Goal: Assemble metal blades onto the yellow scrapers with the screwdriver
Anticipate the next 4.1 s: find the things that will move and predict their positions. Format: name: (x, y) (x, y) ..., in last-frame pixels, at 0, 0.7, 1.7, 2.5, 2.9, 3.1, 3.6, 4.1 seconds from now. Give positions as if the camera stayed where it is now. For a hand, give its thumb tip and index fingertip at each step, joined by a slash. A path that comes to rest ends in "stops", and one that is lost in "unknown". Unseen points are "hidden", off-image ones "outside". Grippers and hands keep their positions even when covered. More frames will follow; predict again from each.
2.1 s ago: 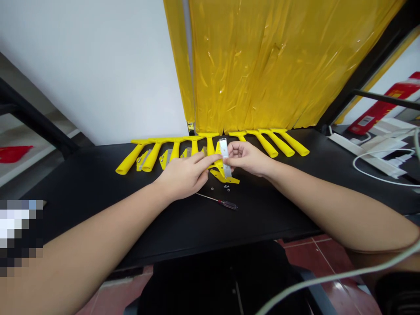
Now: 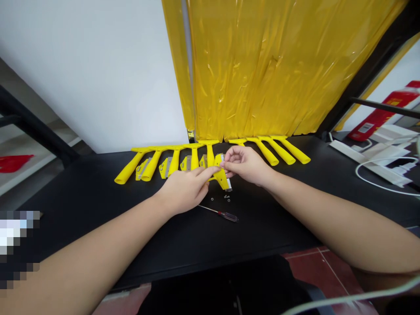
metal blade: (227, 175) (228, 170) (218, 164) (227, 173) (232, 176) (232, 176) (221, 164) (221, 163)
yellow clamp plate: (222, 174) (223, 171) (214, 164) (222, 173) (226, 176) (226, 176) (216, 165) (216, 164)
left hand: (206, 182)/(216, 170) (206, 181)/(218, 168) (202, 175)/(210, 165) (207, 181)/(219, 171) (210, 185)/(223, 175) (210, 184)/(222, 175) (205, 178)/(214, 167) (205, 178)/(213, 167)
right hand: (215, 169)/(227, 162) (219, 175)/(225, 169) (231, 203)/(228, 202) (226, 168)/(228, 168) (222, 171)/(235, 158) (220, 168)/(233, 156) (219, 201)/(217, 204) (217, 196)/(217, 197)

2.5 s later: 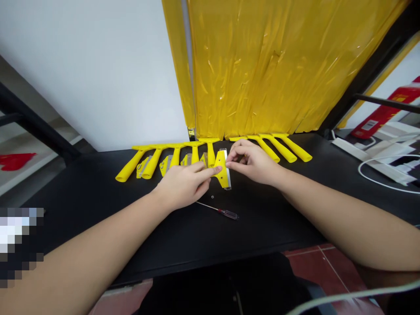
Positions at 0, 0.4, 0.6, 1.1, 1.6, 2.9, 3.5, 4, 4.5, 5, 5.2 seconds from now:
yellow scraper handle: (200, 177) (202, 179) (203, 179) (198, 171) (198, 170) (203, 174) (195, 166) (190, 175) (195, 185) (193, 184) (190, 176)
metal blade: (228, 171) (232, 173) (233, 174) (222, 162) (222, 161) (228, 165) (216, 151) (210, 142) (218, 149) (217, 150) (210, 144)
yellow clamp plate: (222, 171) (227, 173) (227, 174) (217, 163) (217, 162) (222, 166) hidden hidden hidden hidden hidden
small screw: (228, 194) (228, 194) (228, 194) (228, 194) (228, 194) (228, 194) (228, 194) (224, 173) (222, 164) (221, 164) hidden
left hand: (207, 179)/(220, 169) (210, 183)/(223, 173) (211, 182)/(223, 173) (206, 175)/(214, 165) (205, 176)/(214, 165) (207, 181)/(223, 174) (203, 168)/(212, 161) (201, 159)/(197, 149) (210, 167)/(205, 157) (207, 166)/(205, 158) (204, 162)/(199, 153)
right hand: (226, 165)/(229, 165) (222, 168)/(236, 156) (221, 166)/(234, 153) (220, 199)/(217, 201) (218, 193)/(218, 195) (220, 176)/(225, 166) (231, 182)/(228, 181) (225, 176)/(226, 177) (220, 165)/(225, 167) (218, 167)/(230, 166) (219, 188)/(229, 183)

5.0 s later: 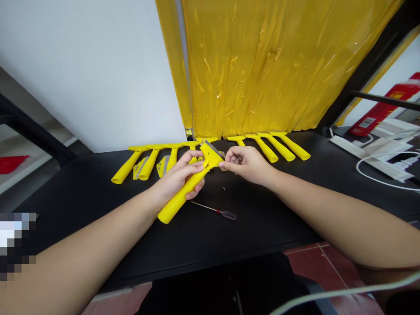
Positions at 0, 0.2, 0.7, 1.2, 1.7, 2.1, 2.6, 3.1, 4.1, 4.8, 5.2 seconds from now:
yellow scraper handle: (190, 185) (187, 177) (182, 172) (181, 172) (182, 172) (182, 172) (184, 174) stops
metal blade: (215, 150) (207, 144) (196, 137) (193, 137) (195, 138) (195, 138) (197, 138) stops
small red-handled screwdriver: (219, 212) (219, 212) (219, 181) (229, 153) (228, 153) (228, 153) (230, 149) (230, 151) stops
left hand: (204, 166)/(202, 158) (201, 162)/(196, 153) (191, 155)/(185, 146) (191, 155)/(182, 145) (193, 156)/(184, 146) (192, 156)/(185, 146) (195, 157)/(187, 148) stops
right hand: (216, 168)/(228, 166) (216, 188)/(226, 183) (228, 187)/(229, 186) (231, 161)/(234, 158) (231, 160)/(235, 158) (230, 160)/(234, 158) (230, 152)/(233, 150) (229, 147)/(235, 158) stops

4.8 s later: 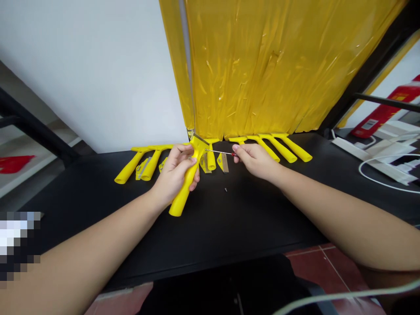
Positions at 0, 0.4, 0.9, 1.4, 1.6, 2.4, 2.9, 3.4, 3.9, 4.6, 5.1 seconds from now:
metal blade: (201, 140) (202, 140) (198, 137) (201, 136) (202, 134) (201, 140) (201, 140) (198, 139) (199, 141) (204, 144) (207, 147)
small red-handled screwdriver: (232, 154) (232, 154) (229, 153) (230, 153) (230, 154) (227, 187) (227, 187) (227, 187) (231, 184) stops

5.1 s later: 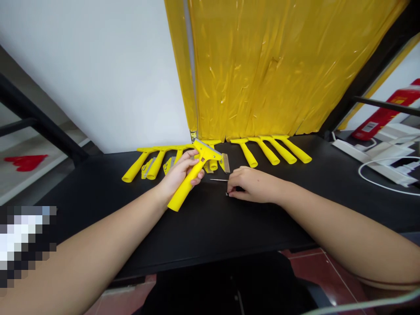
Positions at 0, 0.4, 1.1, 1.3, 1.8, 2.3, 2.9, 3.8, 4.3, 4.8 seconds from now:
yellow scraper handle: (192, 175) (192, 176) (194, 180) (197, 188) (203, 196) (204, 196) (195, 180) stops
metal blade: (209, 148) (210, 148) (215, 154) (221, 159) hidden hidden hidden hidden hidden hidden
small red-handled screwdriver: (229, 180) (229, 180) (229, 180) (229, 180) hidden hidden (234, 182) (235, 158) stops
small screw: (227, 193) (224, 195) (224, 181) (227, 171) (226, 169) hidden hidden hidden hidden hidden
left hand: (200, 162)/(196, 153) (201, 162)/(199, 154) (206, 167)/(203, 157) (212, 172)/(211, 165) (221, 179)/(219, 173) (222, 181)/(220, 172) (207, 163)/(201, 155) stops
right hand: (231, 195)/(232, 197) (228, 196)/(224, 199) (227, 184)/(225, 186) (228, 173)/(229, 173) (228, 171)/(227, 172) (223, 176)/(234, 166) (243, 183)/(242, 183) (240, 163)/(240, 161) stops

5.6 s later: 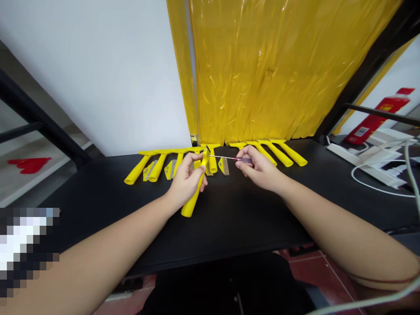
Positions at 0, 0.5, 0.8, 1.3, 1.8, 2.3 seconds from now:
yellow scraper handle: (198, 183) (197, 176) (196, 166) (198, 173) stops
small red-handled screwdriver: (236, 159) (234, 153) (234, 137) (232, 150) stops
left hand: (207, 166)/(203, 160) (205, 159)/(203, 151) (205, 151)/(203, 143) (205, 158)/(200, 150) stops
right hand: (234, 162)/(237, 160) (235, 152)/(238, 160) (232, 137)/(239, 139) (230, 147)/(234, 156) (227, 151)/(230, 152) (227, 147)/(235, 156)

